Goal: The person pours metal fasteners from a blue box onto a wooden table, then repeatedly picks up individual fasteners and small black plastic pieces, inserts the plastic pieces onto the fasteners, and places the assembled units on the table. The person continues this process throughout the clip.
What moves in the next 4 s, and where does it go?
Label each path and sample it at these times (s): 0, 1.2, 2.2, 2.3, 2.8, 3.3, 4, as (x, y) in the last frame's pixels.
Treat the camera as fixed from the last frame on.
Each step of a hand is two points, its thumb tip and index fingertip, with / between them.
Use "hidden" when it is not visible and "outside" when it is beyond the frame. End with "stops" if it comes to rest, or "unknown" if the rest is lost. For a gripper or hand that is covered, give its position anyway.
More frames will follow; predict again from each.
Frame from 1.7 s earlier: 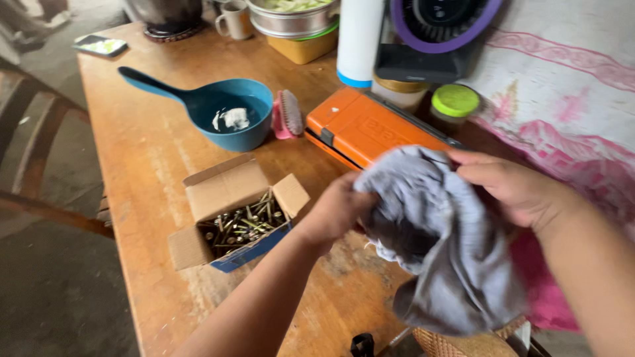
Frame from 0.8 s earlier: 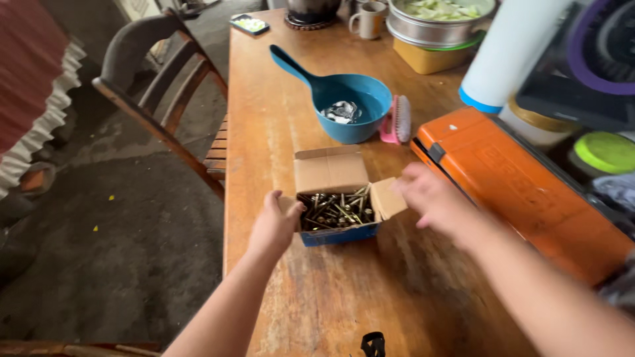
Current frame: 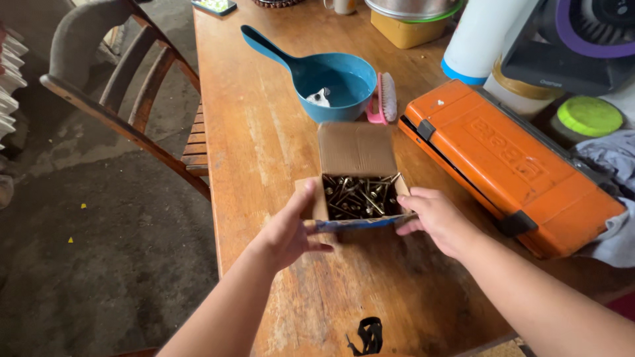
blue cardboard box: (359, 193) (368, 206) (395, 177) (395, 172) (259, 116) (252, 139) (252, 139)
pile of brass screws: (361, 196) hidden (357, 221) (357, 221) (357, 221) (357, 221) (367, 211)
left hand: (309, 186)/(317, 186) (339, 190)/(327, 166) (357, 206)/(355, 129) (349, 202)/(344, 134) (234, 154)/(233, 163) (193, 199)/(204, 200) (354, 236)/(340, 190)
right hand: (400, 195)/(398, 206) (404, 181)/(399, 171) (448, 151)/(445, 145) (446, 142)/(440, 139) (392, 148)/(381, 138) (405, 176)/(406, 161) (380, 225)/(374, 189)

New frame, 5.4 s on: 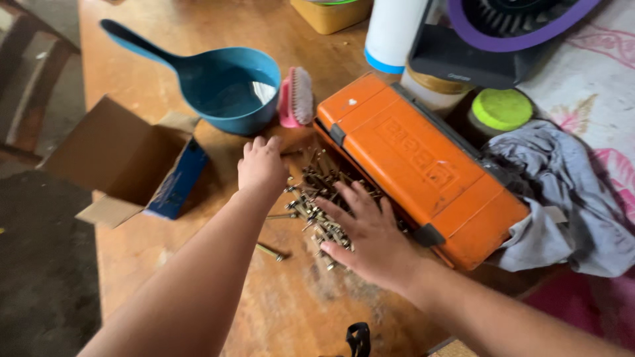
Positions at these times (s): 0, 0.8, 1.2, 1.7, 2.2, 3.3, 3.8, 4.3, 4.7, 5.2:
pile of brass screws: (325, 203) (331, 215) (330, 220) (316, 204) (335, 197) (293, 247) (293, 247) (327, 219) (347, 220) (320, 227)
brass screw: hidden hidden hidden hidden hidden (353, 212) (271, 263) (236, 235) stops
left hand: (282, 168)/(279, 152) (315, 252)/(266, 199) (323, 248)/(313, 200) (310, 217)/(304, 198) (325, 152)/(320, 130) (260, 302)/(256, 268) (246, 266)/(262, 259) (208, 297)/(225, 276) (263, 269)/(261, 266) (272, 296)/(269, 287)
right hand: (326, 246)/(318, 198) (343, 242)/(344, 193) (355, 225)/(345, 204) (328, 222)/(323, 185) (355, 222)/(344, 188) (350, 224)/(354, 221) (270, 303)/(263, 292) (277, 281)/(249, 249) (288, 272)/(282, 248) (309, 276)/(307, 271)

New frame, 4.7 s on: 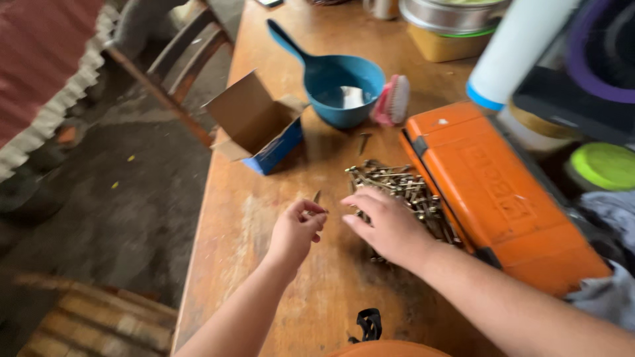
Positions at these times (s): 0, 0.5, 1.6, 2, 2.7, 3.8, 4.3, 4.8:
pile of brass screws: (402, 203) (375, 208) (375, 208) (375, 208) (375, 208) (392, 198) (388, 213) (388, 213)
brass screw: hidden (357, 227) (325, 262) (323, 276) (323, 254) (306, 199) (319, 188) (319, 188)
brass screw: (364, 142) (364, 142) (364, 142) (364, 142) (364, 142) (364, 142) (364, 137) (350, 160)
small black washer: hidden (341, 228) (256, 216) (251, 221) (241, 229) stops
left hand: (326, 216)/(324, 214) (329, 234)/(328, 229) (237, 219)/(245, 219) (280, 218)/(270, 209) (289, 254)/(296, 236) (289, 194)/(286, 194) (282, 186)/(284, 177) (276, 197)/(269, 189)
right hand: (347, 219)/(347, 202) (361, 230)/(360, 227) (309, 274)/(311, 271) (307, 287)/(310, 283) (303, 262)/(309, 254) (337, 185)/(341, 171) (360, 138)/(359, 134) (342, 137)/(344, 134)

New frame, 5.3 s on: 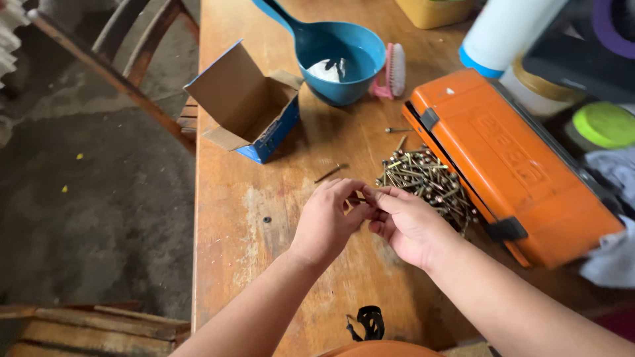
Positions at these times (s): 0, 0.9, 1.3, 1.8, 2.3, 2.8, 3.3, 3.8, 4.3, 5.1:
brass screw: (361, 199) (309, 235) (303, 232) (321, 233) (314, 241) (313, 249) (315, 246) (320, 239) (295, 191) (295, 191)
brass screw: hidden hidden hidden hidden hidden hidden hidden hidden (384, 186) (329, 202)
small black washer: hidden hidden hidden hidden hidden (322, 232) (325, 233) (253, 240) (254, 245) (245, 252)
left hand: (366, 210)/(363, 196) (314, 239)/(309, 232) (313, 231)/(309, 225) (326, 230)/(321, 226) (330, 234)/(323, 226) (329, 221)/(329, 217) (328, 233)/(324, 228) (254, 242)/(255, 230) (256, 247)/(257, 238) (331, 208)/(335, 198)
right hand: (376, 191)/(372, 193) (334, 221)/(330, 223) (334, 215)/(331, 213) (352, 208)/(351, 211) (350, 218)/(342, 220) (346, 214)/(349, 211) (344, 219)/(339, 222) (347, 215)/(340, 212) (384, 199)/(383, 183) (354, 197)/(354, 198)

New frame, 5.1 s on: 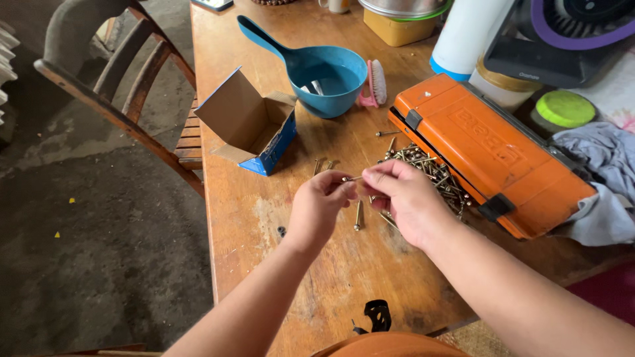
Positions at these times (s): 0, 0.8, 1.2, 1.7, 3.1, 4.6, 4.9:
brass screw: (353, 178) (350, 180) (346, 173) (339, 174) (330, 166) stops
brass screw: hidden hidden hidden hidden (426, 174) (360, 194) (360, 204)
small black washer: hidden hidden hidden (343, 187) (305, 229) hidden hidden
left hand: (356, 183)/(356, 178) (337, 167)/(342, 167) (337, 171)/(343, 170) (344, 181)/(346, 188) (299, 230)/(296, 219) (362, 193)/(360, 197) (359, 194)/(364, 209)
right hand: (373, 174)/(372, 176) (358, 178)/(352, 192) (356, 179)/(351, 190) (349, 184)/(344, 199) (422, 188)/(419, 171) (372, 184)/(366, 188) (366, 195)/(358, 194)

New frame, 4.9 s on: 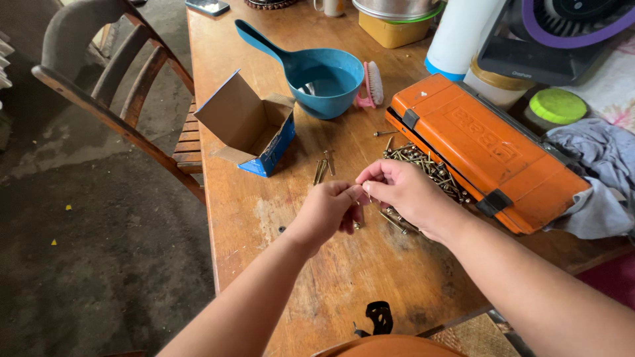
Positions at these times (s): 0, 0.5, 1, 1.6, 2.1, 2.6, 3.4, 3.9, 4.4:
brass screw: (363, 191) (354, 210) (370, 185) (326, 153) stops
brass screw: hidden hidden hidden (369, 171) (351, 208) (375, 217) (334, 128) stops
brass screw: (356, 222) (356, 222) (356, 222) (356, 222) hidden hidden (357, 216) (368, 199) (366, 202)
small black washer: hidden (352, 212) (335, 206) (300, 229) (300, 229) (300, 229) (300, 229) (300, 229) hidden
small black washer: hidden hidden hidden hidden (349, 207) (356, 214) (299, 226) (293, 225) (293, 225)
left hand: (360, 186)/(365, 202) (348, 210)/(357, 216) (337, 213)/(338, 221) (282, 233)/(280, 223) (361, 211)/(353, 203) (361, 218)/(358, 213) (305, 226)/(302, 213) (368, 205)/(366, 198) (369, 210)/(366, 204)
right hand: (366, 187)/(359, 187) (361, 212)/(357, 207) (385, 188)/(384, 187) (368, 177)/(371, 173) (367, 198)/(365, 199) (387, 201)/(388, 201) (357, 226)/(357, 219) (377, 194)/(376, 204) (381, 195)/(377, 205)

